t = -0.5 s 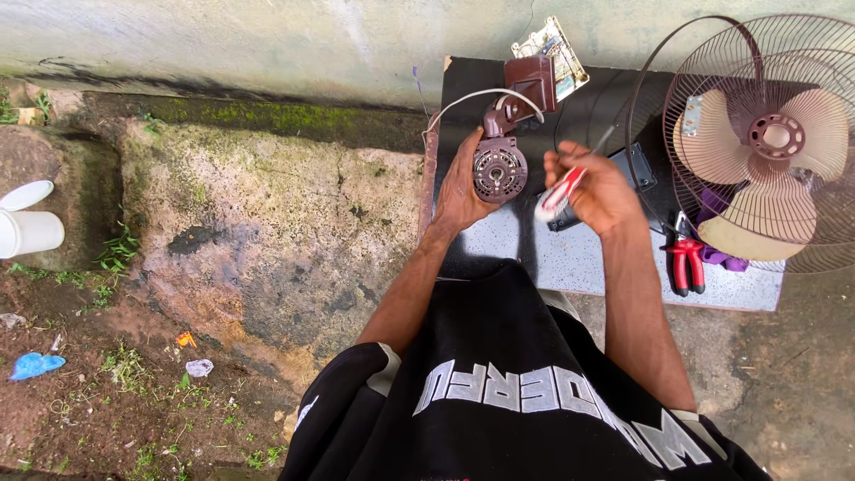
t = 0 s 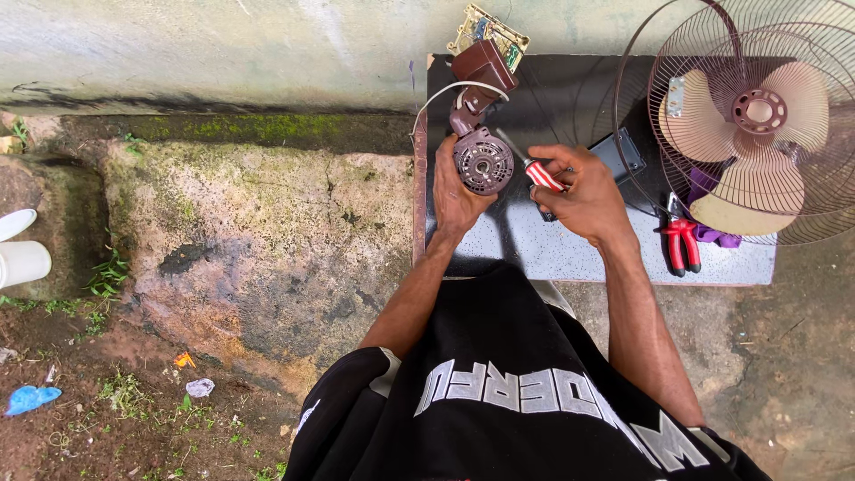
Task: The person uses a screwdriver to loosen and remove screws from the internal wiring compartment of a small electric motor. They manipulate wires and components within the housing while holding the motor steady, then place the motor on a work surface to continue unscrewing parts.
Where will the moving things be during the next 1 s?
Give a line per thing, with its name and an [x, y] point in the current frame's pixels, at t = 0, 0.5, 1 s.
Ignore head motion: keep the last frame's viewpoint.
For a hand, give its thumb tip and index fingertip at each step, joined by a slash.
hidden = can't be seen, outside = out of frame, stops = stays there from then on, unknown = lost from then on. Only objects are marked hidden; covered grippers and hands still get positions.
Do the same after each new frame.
brown fan motor with attached bracket and circuit board: [482, 158] [500, 159] [501, 160]
left hand: [499, 187]/[455, 135] [512, 179]/[472, 136] [515, 182]/[475, 139]

